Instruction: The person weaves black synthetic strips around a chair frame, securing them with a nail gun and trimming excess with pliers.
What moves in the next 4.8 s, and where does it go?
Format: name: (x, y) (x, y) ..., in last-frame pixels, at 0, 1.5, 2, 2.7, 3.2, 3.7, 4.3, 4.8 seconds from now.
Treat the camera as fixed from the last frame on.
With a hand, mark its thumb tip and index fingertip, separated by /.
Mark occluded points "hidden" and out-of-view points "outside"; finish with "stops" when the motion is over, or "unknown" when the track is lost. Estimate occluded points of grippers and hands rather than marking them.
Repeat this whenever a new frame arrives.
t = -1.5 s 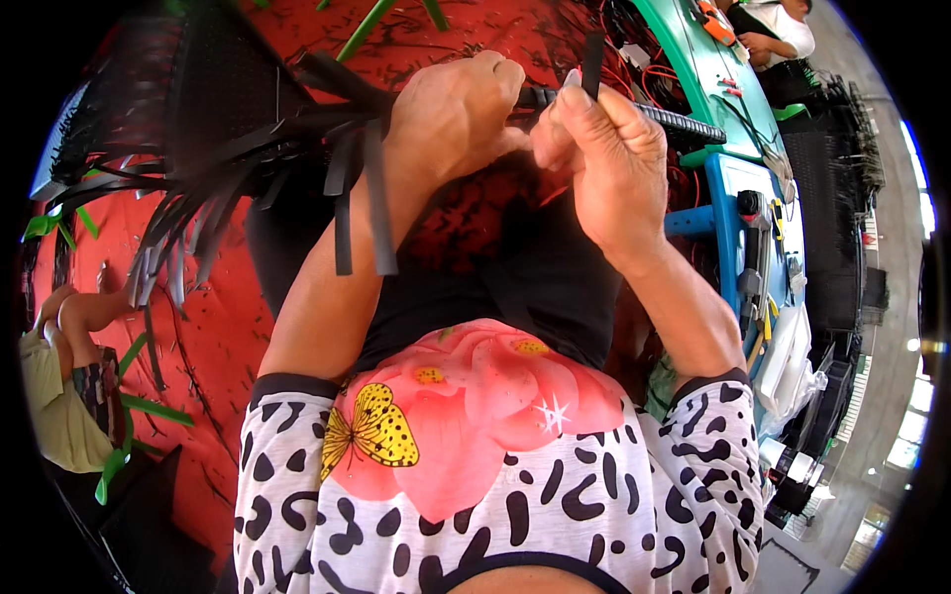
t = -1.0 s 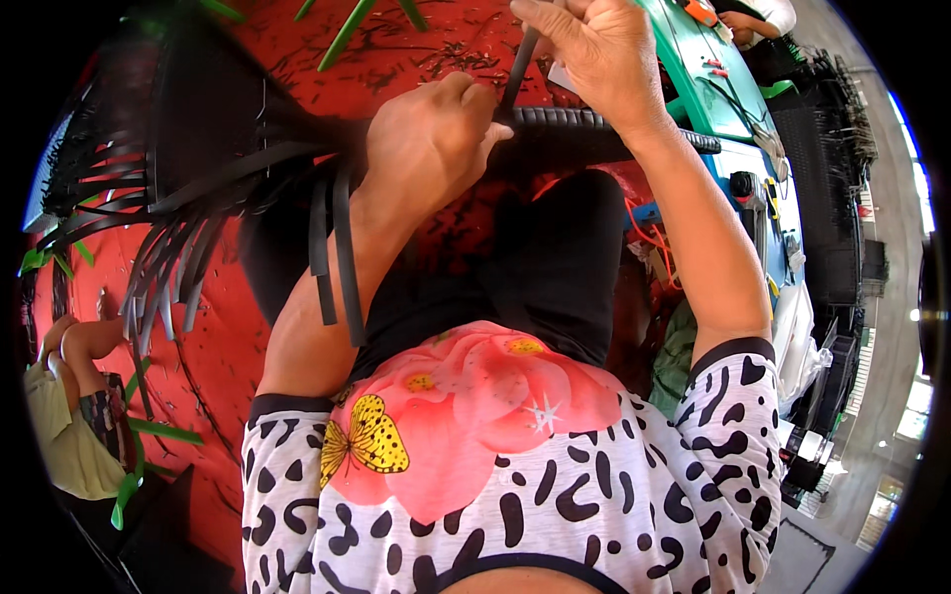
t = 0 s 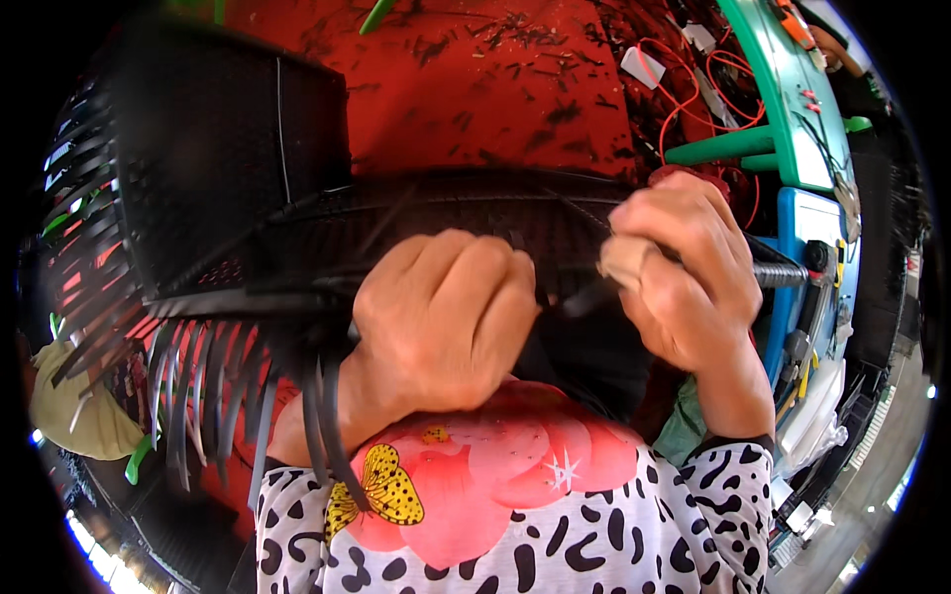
black woven chair frame: (357, 223) (335, 214) (379, 212) (392, 202) (407, 204) (393, 253) (373, 224) (367, 220)
black synthetic strip: (585, 300) (570, 203) (558, 316) (543, 373) (524, 389) (489, 397) (474, 363) (474, 368)
left hand: (491, 290)/(512, 259) (520, 252)/(505, 239) (504, 307)/(506, 292) (514, 318)/(514, 308) (498, 351)/(501, 337) (476, 388)/(474, 369) (463, 355)/(461, 340) (461, 356)/(460, 340)
right hand: (597, 255)/(623, 245) (575, 190)/(565, 148) (561, 346)/(577, 302) (573, 379)/(586, 348) (536, 401)/(548, 373) (502, 387)/(495, 379) (482, 358)/(471, 350) (483, 359)/(472, 352)

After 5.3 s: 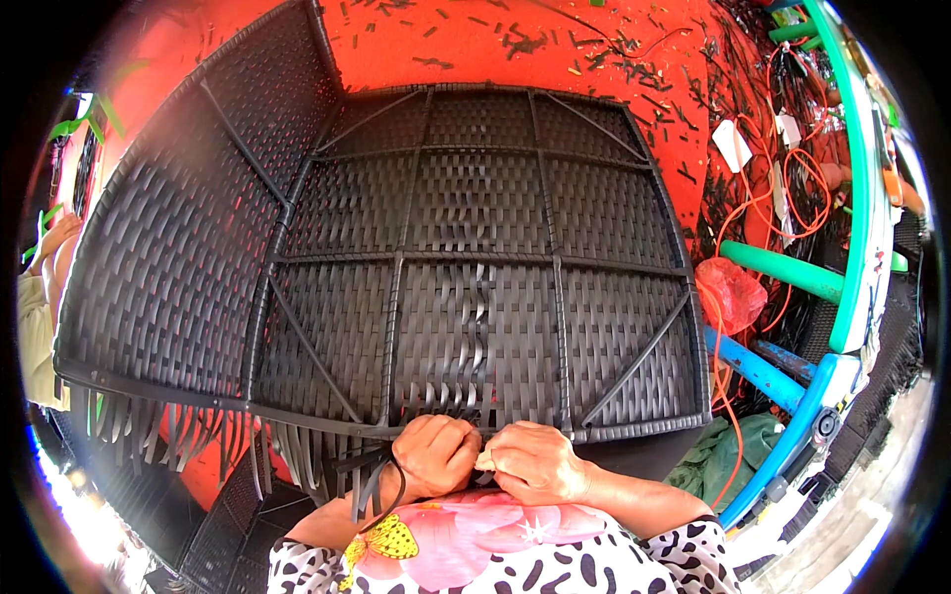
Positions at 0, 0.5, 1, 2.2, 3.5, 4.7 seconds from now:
black woven chair frame: (394, 260) (397, 263) (442, 289) (388, 120) (466, 323) (733, 335)
black synthetic strip: (481, 475) (477, 446) (444, 478) hidden hidden hidden
left hand: (468, 446)/(472, 433) (480, 433)/(474, 423) (436, 413)/(445, 410) (296, 275)/(285, 258) (182, 388)/(130, 377) (148, 290)/(145, 264)
right hand: (492, 466)/(484, 460) (691, 275)/(706, 266) (696, 286)/(690, 270) (869, 287)/(906, 245) (811, 131)/(822, 63) unknown

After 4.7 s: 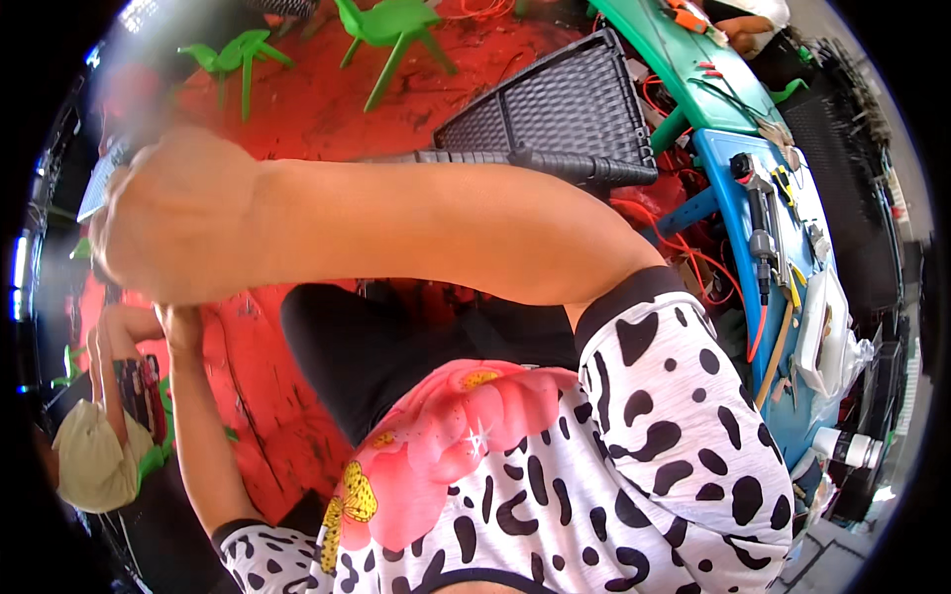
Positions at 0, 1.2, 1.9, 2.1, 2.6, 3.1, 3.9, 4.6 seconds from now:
black woven chair frame: (513, 148) (397, 229) (388, 255) (401, 251) (398, 227) (389, 229) (391, 234) (414, 220)
left hand: (192, 275)/(192, 261) (210, 326)/(190, 300) (379, 191)/(335, 160) (400, 227)/(355, 213) (368, 207)/(326, 201) (358, 209)/(318, 201) (383, 197)/(340, 191) (394, 165)/(368, 166)
right hand: (169, 259)/(162, 236) (433, 210)/(442, 183) (411, 176)/(420, 172) (424, 171)/(421, 167) (412, 170)/(406, 153) (387, 169)/(387, 163) (416, 154)/(413, 151) (448, 126)/(444, 126)

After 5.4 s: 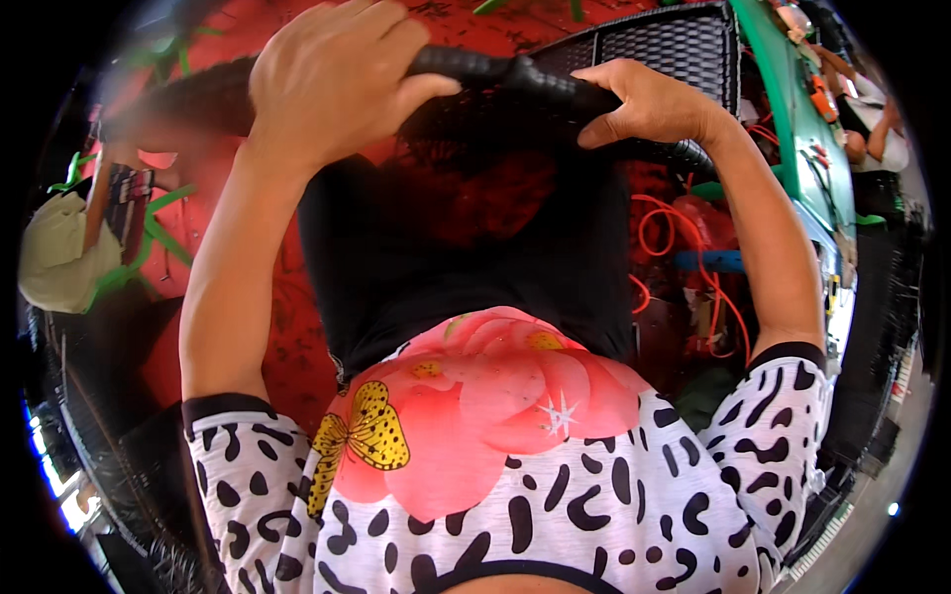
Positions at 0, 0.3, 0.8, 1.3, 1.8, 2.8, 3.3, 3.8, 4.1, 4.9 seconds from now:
black woven chair frame: (498, 104) (464, 163) (497, 160) (474, 150) (468, 160) (468, 152) (444, 143) (463, 98) (422, 80) (405, 113)
left hand: (432, 77)/(421, 30) (405, 226)/(379, 193) (456, 231)/(426, 201) (436, 231)/(409, 202) (432, 226)/(411, 204) (433, 219)/(408, 195) (434, 194)/(399, 167) (443, 90)/(427, 42) (422, 54)/(414, 22) (402, 70)/(390, 47)
right hand: (587, 138)/(554, 100) (547, 216)/(545, 193) (539, 226)/(539, 213) (510, 195)/(494, 181) (487, 208)/(466, 200) (456, 243)/(459, 204) (455, 191)/(456, 181) (456, 68)/(474, 57) (445, 76)/(463, 75) (412, 84)/(423, 86)

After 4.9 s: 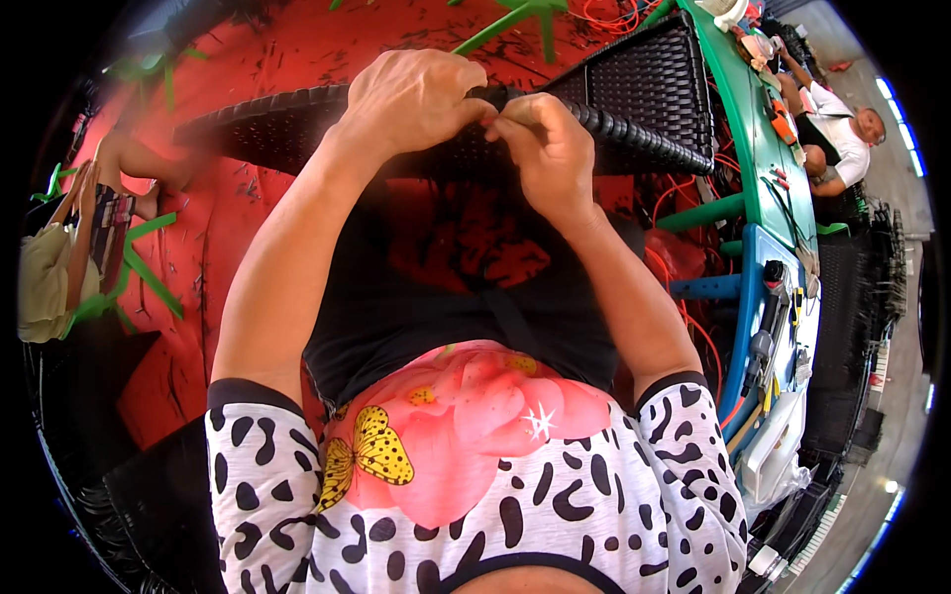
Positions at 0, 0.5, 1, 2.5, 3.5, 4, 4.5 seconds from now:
black woven chair frame: (475, 141) (472, 146) (463, 140) (464, 157) (473, 140) (465, 150) (468, 172)
black synthetic strip: (498, 116) (492, 120) (490, 118) (506, 127) (522, 120) hidden hidden
left hand: (480, 102)/(468, 80) (474, 102)/(468, 76) (474, 95)/(455, 75) (478, 101)/(464, 83) (483, 109)/(459, 89) (471, 114)/(454, 77) (479, 138)/(467, 107)
right hand: (498, 114)/(509, 117) (507, 105)/(504, 70) (497, 124)/(503, 115) (509, 98)/(505, 137) (533, 134)/(537, 123) (495, 95)/(482, 83) (518, 122)/(522, 114)

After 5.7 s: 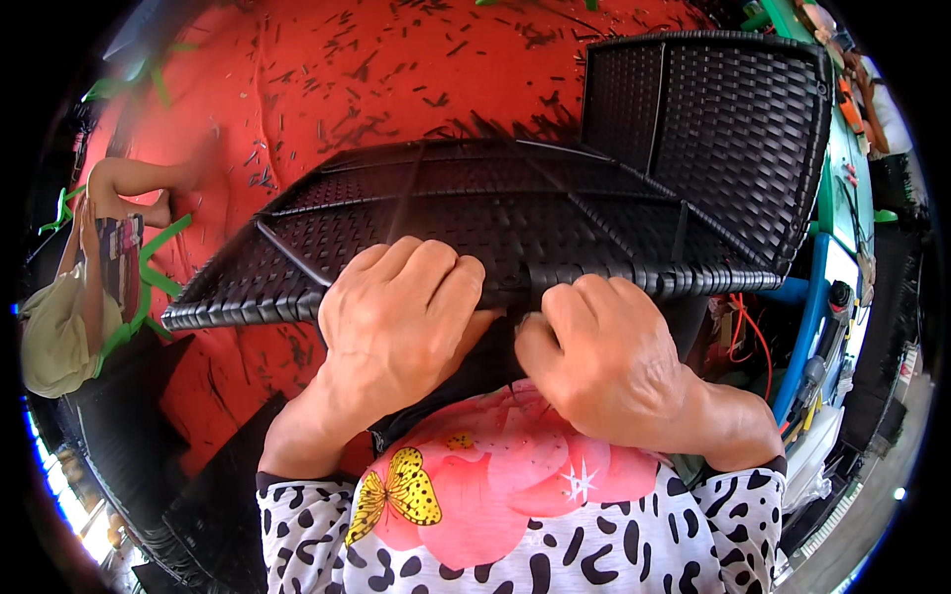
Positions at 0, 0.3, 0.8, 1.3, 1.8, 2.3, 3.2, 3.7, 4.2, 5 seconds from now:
black woven chair frame: (535, 215) (533, 215) (530, 227) (587, 171) (614, 233) (548, 197) (574, 159) (578, 139) (585, 131) (583, 124)
black synthetic strip: (523, 309) (505, 400) (517, 332) (600, 352) (649, 288) (598, 161) (614, 66) (616, 99) (574, 56) (631, 63)
left hand: (470, 317)/(468, 270) (466, 312)/(463, 272) (479, 325)/(467, 279) (555, 231)/(538, 205) (600, 204)/(580, 198) (553, 155)/(519, 124) (591, 101)/(569, 61) (574, 99)/(520, 62) (571, 96)/(524, 61) (548, 56)/(525, 40)
right hand: (554, 358)/(566, 349) (508, 386)/(524, 368) (500, 389)/(554, 399) (591, 254)/(613, 287) (677, 148)/(655, 172) (590, 80)/(591, 126) outside/(620, 25) (595, 14)/outside (605, 51)/(580, 32) (570, 43)/(557, 28)

